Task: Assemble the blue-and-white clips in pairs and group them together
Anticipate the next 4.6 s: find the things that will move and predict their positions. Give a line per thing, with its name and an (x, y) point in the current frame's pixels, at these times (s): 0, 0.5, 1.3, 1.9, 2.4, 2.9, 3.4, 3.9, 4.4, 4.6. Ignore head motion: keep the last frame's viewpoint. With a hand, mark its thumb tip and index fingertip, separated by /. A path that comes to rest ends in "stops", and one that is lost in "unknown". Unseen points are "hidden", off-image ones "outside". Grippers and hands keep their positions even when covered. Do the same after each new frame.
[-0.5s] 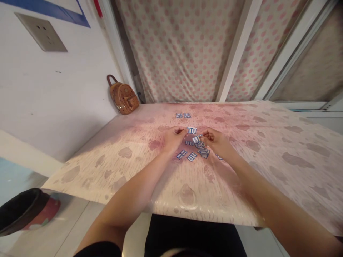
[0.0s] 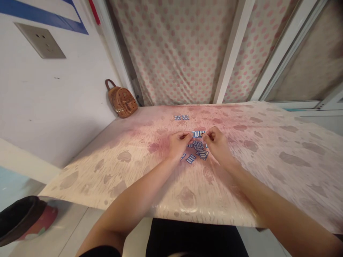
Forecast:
blue-and-white clip: hidden hidden (211, 147) (210, 138) (205, 131) (201, 132) hidden hidden hidden hidden
right hand: (203, 134)/(206, 137) (203, 134)/(205, 138) (212, 142)/(214, 142) (210, 137)/(212, 138) (203, 135)/(209, 136) (205, 130)/(207, 132) (201, 134)/(205, 136) (201, 134)/(204, 137) (200, 134)/(204, 132) (201, 133)/(202, 135)

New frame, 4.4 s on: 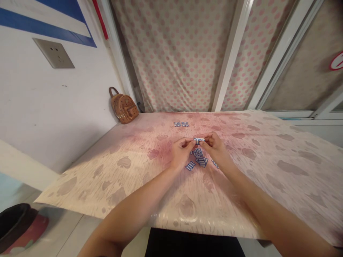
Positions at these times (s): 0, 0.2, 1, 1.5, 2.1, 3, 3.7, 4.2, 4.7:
stack of blue-and-white clips: (198, 141) (198, 141) (191, 139) (193, 140) (197, 141) (198, 141) (188, 135) (189, 138) (194, 144)
blue-and-white clip: (215, 165) (215, 165) (216, 164) (207, 148) (202, 140) hidden hidden hidden hidden
blue-and-white clip: (190, 166) (190, 166) (190, 166) (190, 166) (190, 166) (190, 166) (191, 165) (194, 150) (196, 146)
left hand: (197, 141)/(196, 142) (196, 141)/(196, 142) (188, 138)/(188, 139) (189, 139)/(190, 141) (192, 141)/(193, 141) (193, 141)/(194, 142) (185, 134)/(184, 136) (186, 137)/(186, 138) (193, 142)/(193, 143)
right hand: (199, 141)/(203, 139) (199, 141)/(201, 142) (217, 164)/(217, 161) (204, 147)/(207, 147) (203, 142)/(206, 144) (199, 147)/(198, 135) (192, 166)/(196, 163) (195, 150)/(198, 149) (202, 145)/(201, 149)

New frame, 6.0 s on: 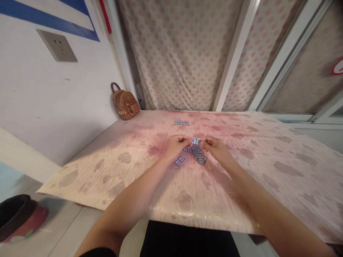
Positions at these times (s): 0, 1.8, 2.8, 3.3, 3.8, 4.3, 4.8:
stack of blue-and-white clips: (197, 141) (180, 126) stops
blue-and-white clip: hidden hidden hidden (196, 148) (198, 144) (206, 137) (206, 137)
left hand: (194, 140)/(193, 141) (180, 126)/(176, 126) (195, 152)/(194, 149) (194, 149)/(195, 147) (195, 142)/(194, 148) (194, 152)/(192, 149) (183, 147)/(186, 146)
right hand: (200, 142)/(202, 147) (200, 143)/(198, 143) (207, 145)/(205, 146) (199, 148)/(202, 150) (200, 145)/(200, 146) (210, 137)/(209, 139) (210, 136)/(212, 141)

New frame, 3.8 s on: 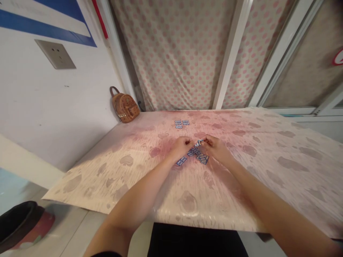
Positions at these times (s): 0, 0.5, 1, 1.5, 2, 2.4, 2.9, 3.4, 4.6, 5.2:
blue-and-white clip: (199, 143) (207, 136) (207, 135) (204, 134) (202, 138) (199, 142) (199, 140) stops
blue-and-white clip: hidden (193, 147) (187, 146) (186, 146) (194, 139) (196, 140) (195, 138) (195, 137) hidden hidden
left hand: (195, 141)/(195, 147) (196, 151)/(194, 148) (184, 147)/(187, 145) (185, 148)/(182, 146) (196, 141)/(190, 142) (200, 142)/(192, 143) (199, 140)/(194, 142) (199, 138)/(196, 141) (196, 137)/(196, 138) (194, 136)/(195, 139)
right hand: (202, 144)/(201, 145) (211, 135)/(210, 137) (211, 135)/(213, 139) (209, 136)/(210, 139) (205, 139)/(207, 140) (203, 140)/(201, 141) (203, 138)/(205, 139) (202, 139)/(204, 141) (203, 139)/(203, 143) (199, 142)/(199, 135)

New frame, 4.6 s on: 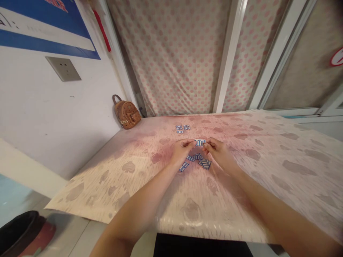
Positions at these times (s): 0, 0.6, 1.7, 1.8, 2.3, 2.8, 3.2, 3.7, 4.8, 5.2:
blue-and-white clip: (200, 143) (200, 143) (200, 143) (201, 143) (194, 139) (191, 139) (192, 140) (193, 140) (193, 144) (194, 144)
blue-and-white clip: hidden hidden hidden hidden (199, 157) (196, 154) (205, 151) hidden (204, 151) (204, 151)
blue-and-white clip: hidden hidden hidden hidden hidden hidden (197, 156) (196, 155) (203, 142) (208, 142)
left hand: (197, 143)/(197, 143) (195, 141)/(196, 144) (198, 141)/(198, 143) (198, 142)/(199, 143) (189, 139)/(191, 140) (187, 139)/(189, 140) (187, 140)/(189, 141) (188, 140)/(189, 142) stops
right hand: (204, 144)/(204, 148) (200, 147)/(200, 140) (203, 142)/(201, 145) (203, 142)/(202, 145) (204, 147)/(205, 150) (199, 157)/(202, 158) (209, 150)/(208, 148) (197, 158)/(195, 155) (207, 141)/(205, 143) (209, 142)/(210, 138)

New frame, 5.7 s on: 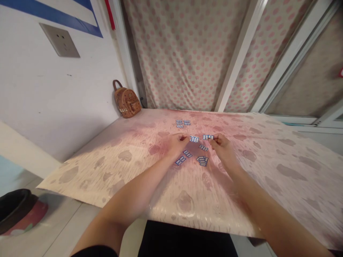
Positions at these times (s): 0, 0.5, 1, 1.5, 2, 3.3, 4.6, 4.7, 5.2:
blue-and-white clip: (194, 139) (200, 138) (201, 139) (201, 139) (202, 139) (194, 135) (200, 140) stops
blue-and-white clip: hidden hidden hidden hidden hidden (202, 159) (205, 140) (205, 139) hidden
left hand: (189, 138)/(191, 139) (196, 138)/(198, 139) (197, 139)/(199, 139) (195, 137)/(197, 138) (196, 138)/(198, 139) (189, 135)/(190, 137) (198, 140)/(199, 141) stops
right hand: (208, 139)/(211, 141) (204, 141)/(207, 145) (202, 140)/(207, 145) (200, 143)/(203, 132) (202, 144)/(200, 133) (202, 161)/(203, 159) (205, 141)/(209, 146) (204, 141)/(208, 146) (203, 144)/(201, 134)

